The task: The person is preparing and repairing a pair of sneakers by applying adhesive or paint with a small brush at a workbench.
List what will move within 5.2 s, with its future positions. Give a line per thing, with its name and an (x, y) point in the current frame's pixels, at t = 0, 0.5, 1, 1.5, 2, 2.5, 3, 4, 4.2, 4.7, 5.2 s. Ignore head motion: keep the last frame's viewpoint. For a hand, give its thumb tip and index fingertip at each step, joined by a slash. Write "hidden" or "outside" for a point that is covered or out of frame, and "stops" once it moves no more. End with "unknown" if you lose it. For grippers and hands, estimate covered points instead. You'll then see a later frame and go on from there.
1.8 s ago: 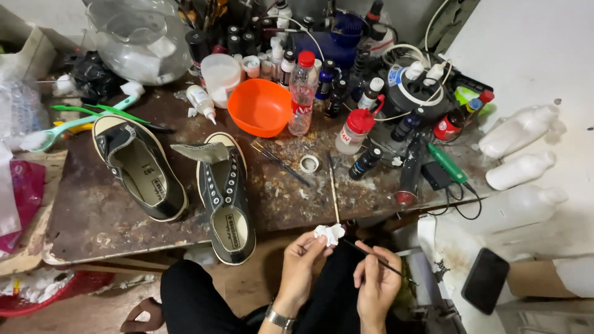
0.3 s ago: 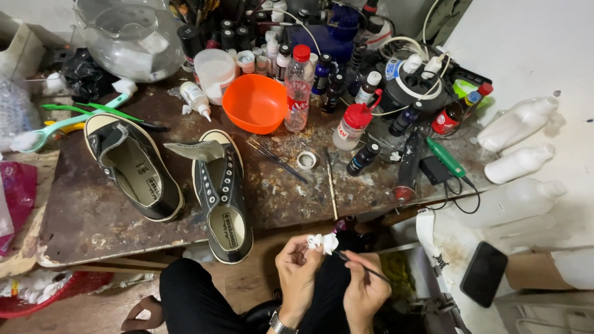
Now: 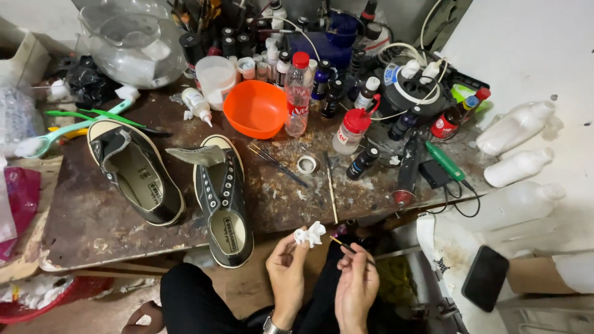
crumpled white tissue: (310, 235) (317, 242) (316, 243) (313, 239) (327, 246) (322, 239) (314, 240) (302, 261) stops
thin dark paintbrush: (354, 251) (361, 275) (355, 272) (362, 266) (358, 264) (354, 257) (356, 252) hidden hidden hidden hidden
long thin dark paintbrush: (279, 166) (279, 166) (279, 166) (279, 166) (279, 166) (279, 166) (279, 166) (279, 166) (279, 166) (279, 166) (267, 153)
left hand: (306, 241)/(305, 230) (315, 248)/(313, 235) (311, 248)/(312, 236) (310, 244)/(306, 234) (325, 249)/(321, 242) (321, 245)/(318, 235) (313, 245)/(310, 237) (301, 262)/(299, 257) stops
right hand: (362, 255)/(351, 245) (352, 264)/(346, 254) (352, 270)/(349, 260) (363, 266)/(360, 258) (357, 264)/(351, 253) (359, 256)/(350, 247) (363, 256)/(360, 245) (307, 184)/(299, 173) (276, 173)/(276, 167) (270, 164)/(275, 160) (286, 158)/(273, 151)

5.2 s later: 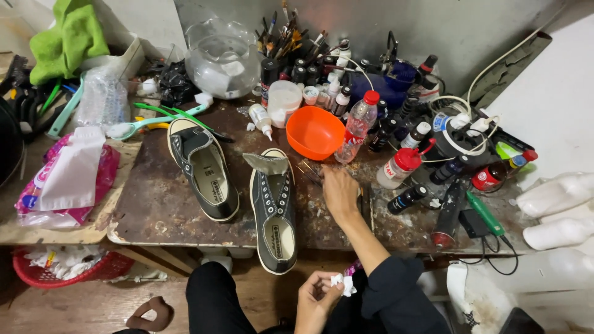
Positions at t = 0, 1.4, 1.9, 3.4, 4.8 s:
crumpled white tissue: (343, 284) (341, 284) (342, 284) (348, 277) (374, 256)
long thin dark paintbrush: (317, 174) (378, 188) (379, 185) (392, 186) (432, 291)
left hand: (343, 284)/(340, 279) (340, 284)/(338, 279) (341, 284)/(339, 281) (344, 276)/(345, 269) (372, 265)/(369, 257)
right hand: (337, 182)/(326, 173) (366, 190)/(363, 188) (369, 188)/(366, 178) (379, 187)/(380, 181) (427, 286)/(425, 280)

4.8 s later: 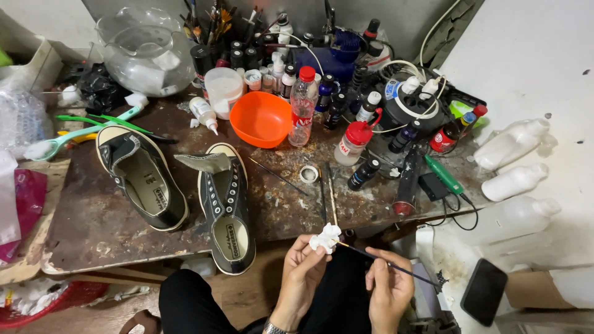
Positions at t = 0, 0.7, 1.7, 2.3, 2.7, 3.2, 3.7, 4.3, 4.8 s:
crumpled white tissue: (326, 238) (325, 242) (323, 241) (313, 241) (313, 241) (299, 242) (300, 266) (308, 211) (290, 155)
long thin dark paintbrush: (386, 263) (387, 269) (381, 269) (366, 275) (379, 265) (383, 257) (322, 180) (325, 186) (325, 186)
left hand: (324, 248)/(321, 241) (321, 250)/(319, 246) (323, 250)/(319, 248) (317, 245)/(301, 239) (314, 248)/(307, 240) (301, 249)/(296, 240) (298, 274)/(295, 266) (278, 271)/(276, 265) (249, 268)/(244, 255)
right hand: (379, 260)/(378, 254) (377, 265)/(380, 261) (370, 264)/(372, 259) (355, 269)/(362, 264) (381, 262)/(385, 258) (384, 255)/(383, 247) (346, 197)/(316, 171) (304, 211)/(307, 208) (356, 181)/(365, 180)

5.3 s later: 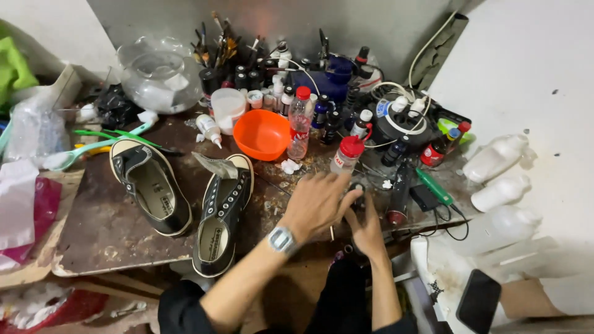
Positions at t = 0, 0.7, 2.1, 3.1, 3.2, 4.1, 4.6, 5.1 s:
small black paint bottle: (357, 200) (348, 225) (351, 206) (352, 217) (351, 216) (337, 214) (334, 212) (334, 211)
small black bottle cap: (357, 188) (349, 213) (345, 186) (319, 215) (314, 215) (307, 218) stops
left hand: (358, 192)/(343, 187) (355, 228)/(333, 216) (357, 191)/(348, 180) (323, 225)/(313, 194) (317, 226)/(312, 197) (309, 230)/(297, 195) stops
right hand: (346, 208)/(354, 190) (333, 221)/(337, 233) (344, 215)/(353, 199) (338, 224)/(347, 202) (336, 223)/(346, 203) (328, 221)/(330, 202) (333, 221)/(329, 203) (338, 220)/(329, 202)

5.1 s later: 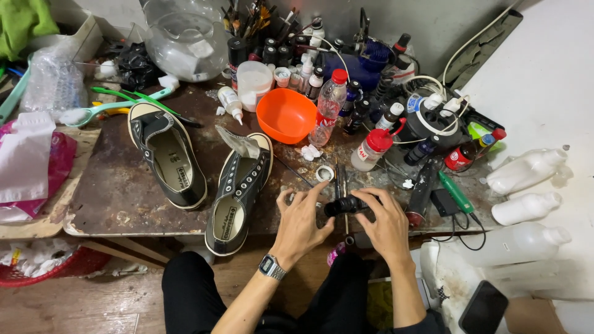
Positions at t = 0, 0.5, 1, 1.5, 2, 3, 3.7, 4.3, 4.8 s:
small black paint bottle: (355, 204) (355, 203) (355, 202) (354, 202) (354, 202) (353, 202) (353, 202) (358, 210) (384, 183)
right hand: (358, 214)/(352, 195) (359, 213)/(352, 195) (361, 212)/(352, 192) (361, 209)/(350, 191) (364, 208)/(351, 190) (363, 207)/(349, 191) (360, 213)/(352, 190) (357, 214)/(352, 198) (375, 187)/(397, 179)

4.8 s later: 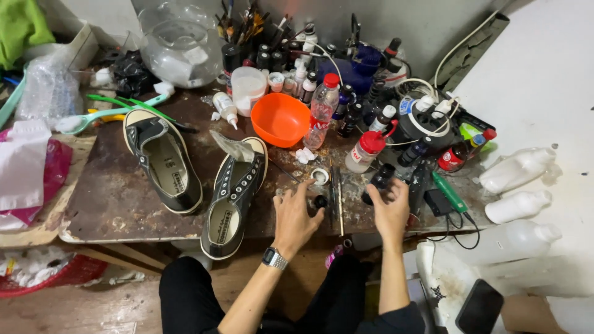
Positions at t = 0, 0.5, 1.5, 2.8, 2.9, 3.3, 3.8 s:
small black bottle cap: (320, 201) (353, 195) (350, 199) stops
black canvas sneaker with raised tongue: (234, 198) (234, 198) (234, 198) (234, 198) (234, 198) (235, 194) (274, 276)
left hand: (319, 212)/(311, 181) (352, 203)/(347, 177) (222, 290)/(239, 288) (191, 218)/(191, 247) (194, 220)/(193, 242) (208, 202)/(209, 193) (226, 274)/(243, 257)
right hand: (369, 187)/(390, 180) (363, 186)/(389, 176) (296, 258)/(291, 239) (301, 256)/(305, 281) (300, 255)/(300, 275) (283, 261)/(279, 269) unknown

